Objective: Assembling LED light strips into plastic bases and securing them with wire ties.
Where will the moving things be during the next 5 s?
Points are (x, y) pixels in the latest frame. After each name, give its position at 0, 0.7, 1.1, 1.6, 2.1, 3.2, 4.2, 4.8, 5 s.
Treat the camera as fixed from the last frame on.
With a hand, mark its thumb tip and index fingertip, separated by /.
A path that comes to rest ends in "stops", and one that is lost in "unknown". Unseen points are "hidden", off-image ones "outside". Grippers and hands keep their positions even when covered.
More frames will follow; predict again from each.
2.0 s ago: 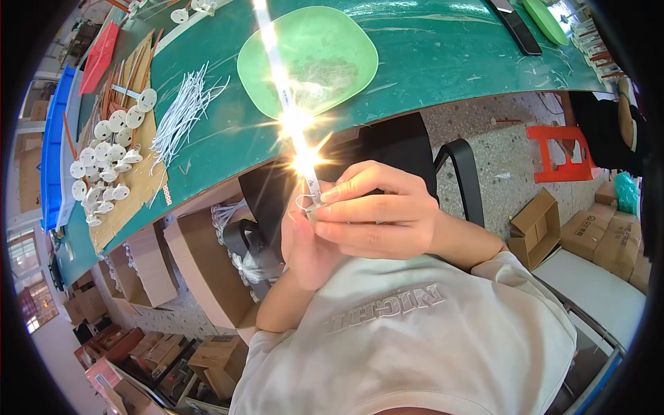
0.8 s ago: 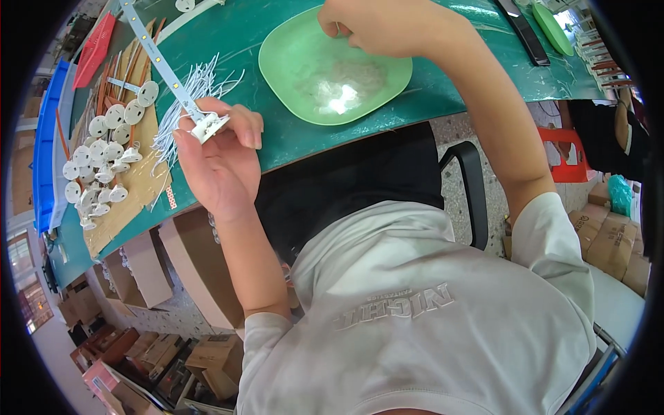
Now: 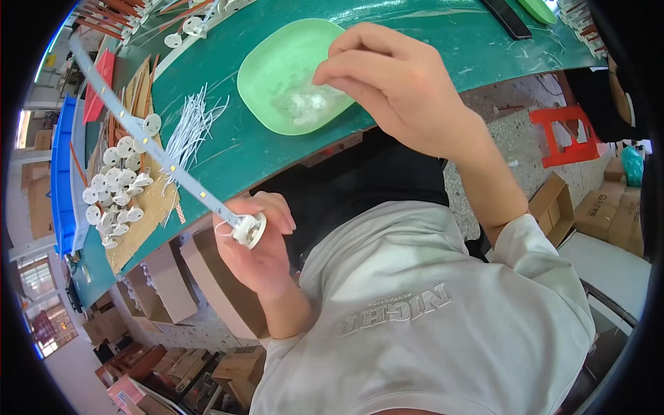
LED strip with round white base: (156, 154) (278, 144) (285, 137) (235, 152) (267, 141) (369, 171) hidden (43, 241) (43, 223)
left hand: (212, 240)/(250, 203) (209, 271)/(275, 215) (225, 261)/(309, 211) (217, 278)/(268, 229) (241, 249)/(290, 214) (280, 263)/(279, 193) (109, 216)/(122, 211) (91, 212)/(96, 223) (88, 219)/(93, 231)
right hand: (337, 87)/(322, 80) (338, 264)/(332, 258) (347, 258)/(344, 249) (350, 244)/(358, 232) (355, 233)/(360, 226) (324, 236)/(348, 217) (383, 102)/(379, 88) (424, 57)/(427, 47) (439, 51)/(450, 53)

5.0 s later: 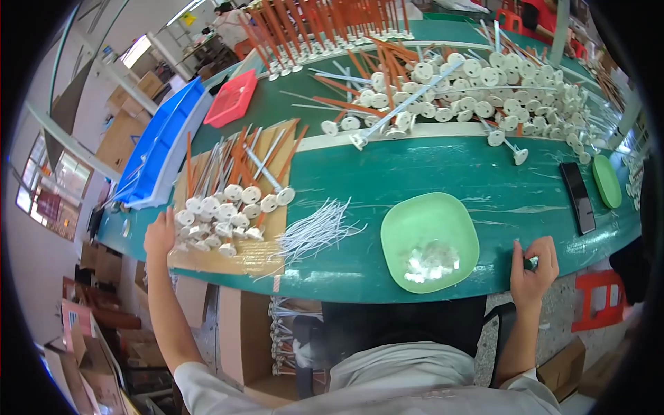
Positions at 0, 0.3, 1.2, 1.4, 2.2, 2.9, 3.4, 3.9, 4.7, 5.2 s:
LED strip with round white base: (405, 104) (405, 104) (362, 107) (404, 169) (405, 247) (399, 256) (504, 277) (344, 198) (346, 201) (350, 197)
left hand: (168, 209)/(165, 219) (186, 168)/(178, 166) (348, 207)/(346, 203) (411, 301)/(410, 297) (432, 360)/(440, 328) (411, 359)/(419, 337) (416, 368)/(426, 345) (357, 281)/(366, 264) (365, 282)/(367, 269) (370, 280)/(370, 268)
right hand: (521, 247)/(527, 253) (525, 245)/(528, 257) (503, 259)/(512, 271) (423, 321)/(430, 321) (420, 352)/(430, 345) (418, 355)/(419, 348) (427, 349)/(431, 346) (476, 236)/(470, 227) (415, 243)/(413, 232) (424, 246)/(425, 240)

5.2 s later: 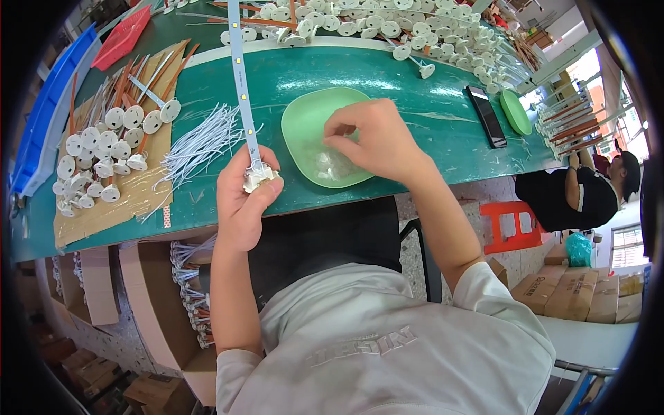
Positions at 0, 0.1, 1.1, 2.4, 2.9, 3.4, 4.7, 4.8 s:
LED strip with round white base: (244, 95) (244, 96) (278, 232) (271, 231) (301, 229) (286, 225) hidden hidden
left hand: (275, 183)/(273, 169) (275, 183)/(273, 170) (282, 289)/(323, 248) (279, 279)/(312, 243) (275, 250)/(317, 215) (285, 254)/(321, 209) (28, 153)/(34, 178) (41, 148)/(39, 175)
right hand: (332, 143)/(332, 136) (338, 144)/(338, 138) (339, 274)/(348, 265) (339, 256)/(341, 250) (350, 249)/(355, 249) (339, 252)/(344, 249) (428, 132)/(429, 132) (422, 137)/(424, 137)

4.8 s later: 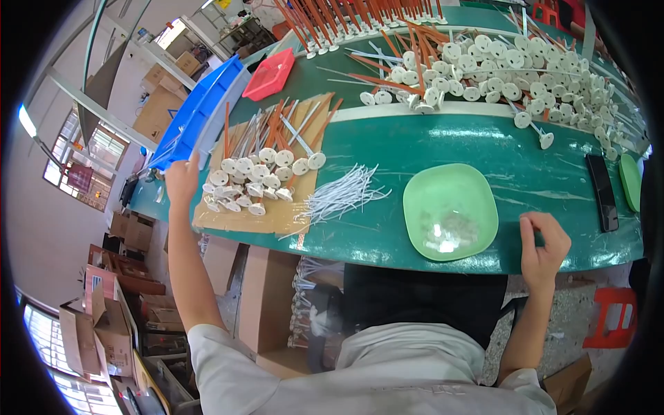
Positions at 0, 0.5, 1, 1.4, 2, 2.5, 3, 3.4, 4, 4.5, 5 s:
LED strip with round white base: hidden hidden (358, 76) (387, 81) (384, 240) (396, 238) (409, 229) (417, 224) (401, 202) (360, 172) (362, 179)
left hand: (195, 153)/(191, 170) (276, 88)/(263, 84) (407, 110)/(402, 91) (387, 121)/(390, 108) (415, 307)/(416, 276) (415, 315)/(429, 284) (421, 307)/(432, 284) (424, 308)/(427, 283) (420, 291)/(425, 273) (390, 227)/(382, 202) (399, 231)/(393, 211)
right hand: (529, 219)/(530, 219) (517, 223)/(521, 224) (506, 224)/(511, 223) (508, 227)/(513, 227) (417, 321)/(434, 314) (424, 322)/(435, 314) (433, 321)/(441, 316) (435, 321)/(440, 318) (430, 302)/(429, 295) (454, 213)/(451, 201) (456, 226)/(452, 213)

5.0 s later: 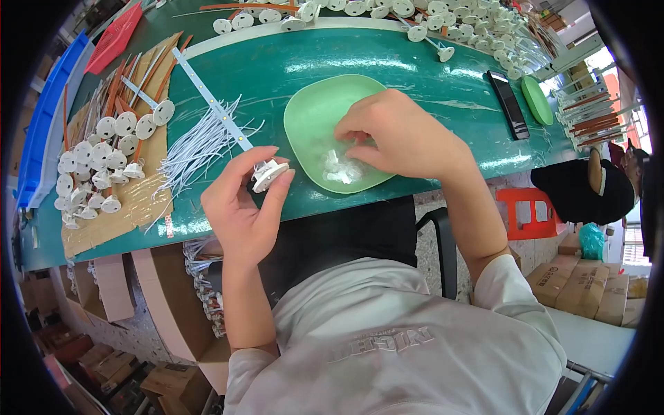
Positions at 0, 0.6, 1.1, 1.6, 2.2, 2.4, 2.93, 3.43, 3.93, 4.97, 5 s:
LED strip with round white base: (223, 116) (221, 117) (227, 133) (341, 185) (334, 183) (318, 186) (302, 194) (279, 219) (274, 301) (278, 284) (276, 288)
left hand: (288, 173)/(274, 149) (293, 172)/(278, 151) (297, 198)/(273, 167) (361, 294)/(341, 255) (365, 272)/(343, 250) (362, 274)/(339, 259) (358, 275)/(329, 265) (354, 344)/(349, 260) (375, 339)/(348, 295) (373, 334)/(315, 285) (374, 331)/(315, 285)
right hand: (358, 150)/(348, 135) (366, 153)/(360, 144) (392, 190)/(404, 181) (366, 259)/(380, 252) (376, 269)/(385, 260) (367, 274)/(373, 266) (368, 274)/(374, 267) (391, 294)/(411, 294) (394, 300)/(411, 301) (383, 296)/(398, 295) (383, 295)/(398, 295)

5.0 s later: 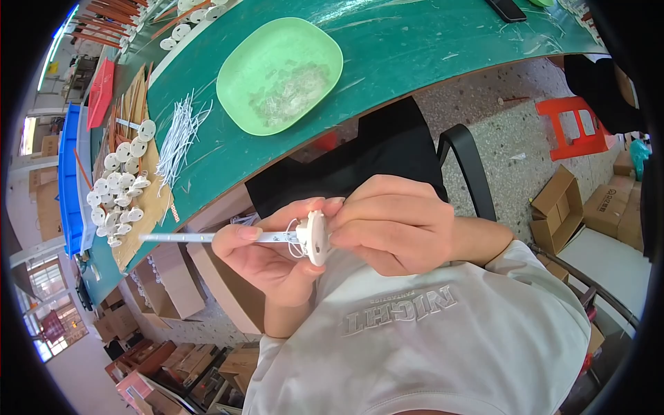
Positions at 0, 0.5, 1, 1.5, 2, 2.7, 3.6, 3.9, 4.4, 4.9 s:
LED strip with round white base: (223, 238) (205, 254) (62, 243) (65, 237) (62, 234) (62, 234) hidden hidden hidden hidden
LED strip with round white base: hidden hidden hidden hidden hidden (155, 35) (200, 125) (184, 150) (160, 114) (169, 110)
left hand: (321, 275)/(240, 228) (324, 248)/(256, 225) (93, 220)/(75, 208) (88, 207)/(79, 198) (144, 59)/(130, 54) (231, 21)/(216, 13) (311, 216)/(260, 187) (270, 222)/(230, 197) (230, 159)/(209, 148) (219, 132)/(200, 126)
right hand: (338, 232)/(341, 228) (339, 215)/(330, 213) (399, 14)/outside (405, 33)/(406, 26) (410, 30)/(416, 24) (415, 24)/(420, 25) (299, 235)/(280, 232) (267, 232)/(255, 230) (240, 172)/(226, 164) (275, 89)/(264, 84)

